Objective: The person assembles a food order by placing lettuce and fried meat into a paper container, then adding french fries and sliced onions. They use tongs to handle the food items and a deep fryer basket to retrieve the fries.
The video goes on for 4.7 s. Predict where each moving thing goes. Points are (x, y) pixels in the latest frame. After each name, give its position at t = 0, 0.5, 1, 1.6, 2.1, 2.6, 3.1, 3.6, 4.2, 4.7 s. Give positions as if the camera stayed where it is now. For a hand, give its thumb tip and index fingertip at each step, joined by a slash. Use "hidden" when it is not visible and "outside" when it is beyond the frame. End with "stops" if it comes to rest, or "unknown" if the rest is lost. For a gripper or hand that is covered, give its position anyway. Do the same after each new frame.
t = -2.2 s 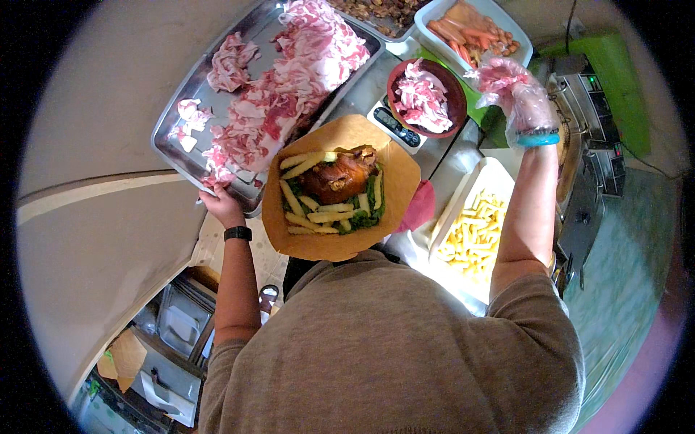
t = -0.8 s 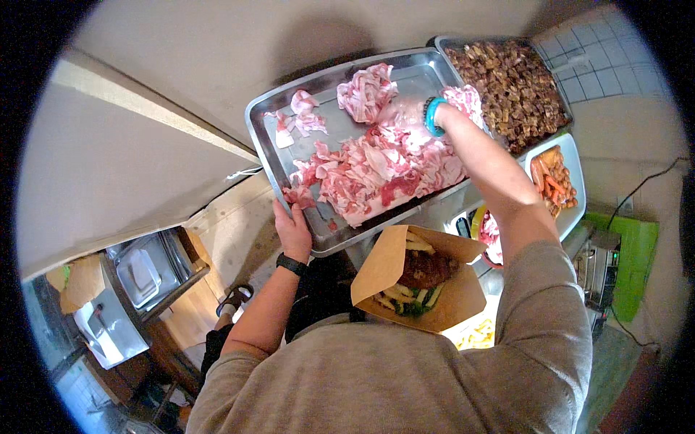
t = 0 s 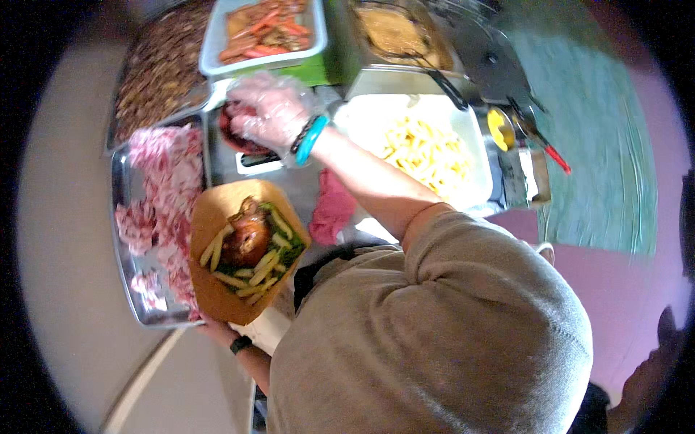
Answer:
clear plastic glove: (266, 111) (333, 142) (284, 190) (323, 179) (348, 164) (349, 155) (351, 152) (353, 148) (425, 173) (426, 184)
left hand: (198, 307)/(197, 309) (147, 305)/(126, 290) (215, 187)/(189, 142) (225, 163)/(225, 147) (200, 154)/(201, 146) (234, 143)/(229, 146) (244, 138)/(235, 143) (250, 144)/(246, 138) (308, 196)/(310, 169) (396, 227)/(395, 200)
right hand: (237, 115)/(235, 93) (285, 150)/(281, 116) (283, 215)/(255, 193) (369, 169)/(329, 175) (449, 169)/(420, 168) (432, 149)/(386, 137) (431, 150)/(404, 141) (441, 147)/(413, 127) (488, 161)/(454, 138) (459, 183)/(454, 165)

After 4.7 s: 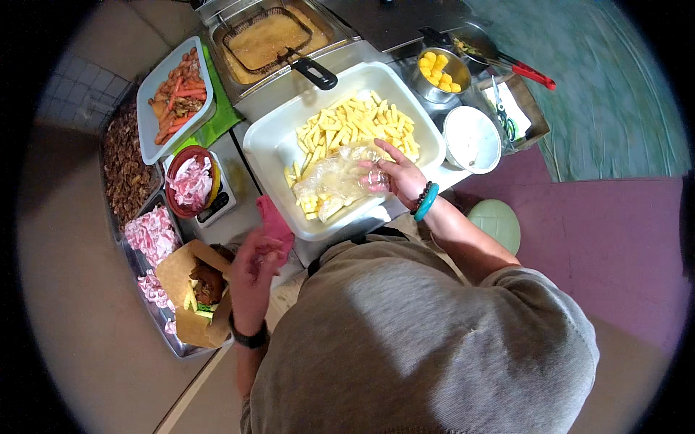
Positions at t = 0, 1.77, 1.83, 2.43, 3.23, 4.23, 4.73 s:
wire fryer basket with black handle: (267, 39) (244, 24) (243, 16) (252, 33) (265, 48) (269, 39) (256, 42)
clear plastic glove: (339, 180) (372, 156) stops
batch of fried meat and fries: hidden (239, 28) (237, 21) (251, 34) (263, 50) (270, 43) (259, 49)
left hand: (273, 255)/(267, 229) (302, 219)/(287, 205) (300, 220)/(286, 206) (297, 216)/(288, 202) (320, 262)/(300, 251) (282, 294)/(269, 287) outside
right hand: (382, 161)/(377, 141) (297, 80)/(292, 85) (299, 80)/(293, 84) (304, 65)/(295, 73) (332, 77)/(316, 84) (326, 100)/(316, 96) (298, 90)/(292, 88)

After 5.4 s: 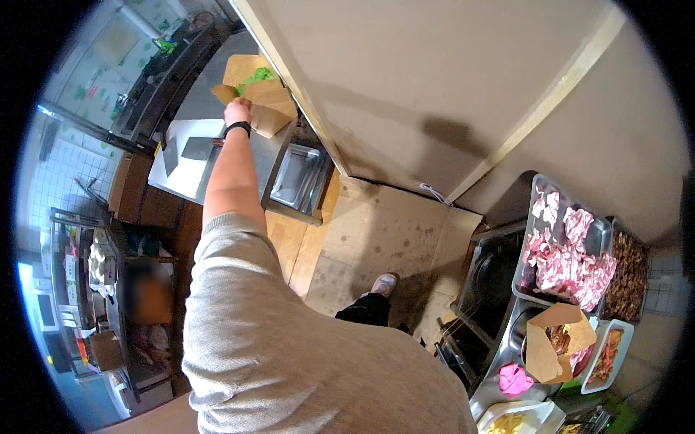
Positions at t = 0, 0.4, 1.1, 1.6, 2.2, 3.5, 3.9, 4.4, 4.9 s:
wire fryer basket with black handle: (584, 423) (567, 424) outside outside outside outside outside outside outside
brown paper box lined with lettuce: (252, 87) (191, 61) (525, 433) outside (543, 413) stops
batch of fried meat and fries: (567, 427) (567, 423) outside outside outside outside outside outside outside
left hand: (245, 101)/(243, 102) (174, 101)/(178, 92) (504, 425)/(509, 422) (518, 418)/(534, 407) (527, 397)/(536, 389) (532, 391)/(538, 382) (535, 392)/(540, 385) stops
right hand: (542, 430)/(543, 425) (534, 433)/(536, 427) outside outside outside outside outside outside outside

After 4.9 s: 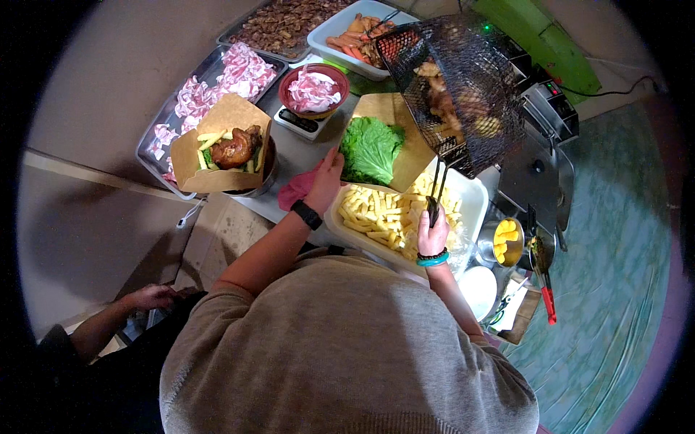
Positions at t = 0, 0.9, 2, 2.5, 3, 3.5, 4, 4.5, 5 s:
wire fryer basket with black handle: (456, 92) (431, 89) (464, 73) (468, 93) stops
brown paper box lined with lettuce: (382, 145) (380, 145) (372, 148) (370, 149) (369, 150) (364, 143) (352, 139) (355, 138) (349, 136)
clear plastic glove: (447, 226) (447, 226) (447, 226) (447, 226) (445, 245) (387, 208) (380, 232) (487, 246) hidden
batch of fried meat and fries: (451, 103) (380, 152) (365, 158) (367, 161) (366, 162) (361, 157) (352, 152) (356, 152) (346, 152)
left hand: (342, 161)/(342, 151) (339, 154)/(351, 154) (318, 158)/(339, 164) (319, 160)/(336, 165) (318, 161)/(334, 166) (326, 169)/(325, 166) (303, 157)/(317, 160) (310, 160)/(321, 164) (303, 159)/(312, 159)
right hand: (425, 211)/(433, 199) (415, 217)/(422, 206) (500, 99)/(479, 90) (538, 160)/(525, 150) (441, 204)/(446, 198) (406, 199)/(411, 191) (373, 206)/(369, 180) (369, 224)/(364, 188) (359, 206)/(364, 191)

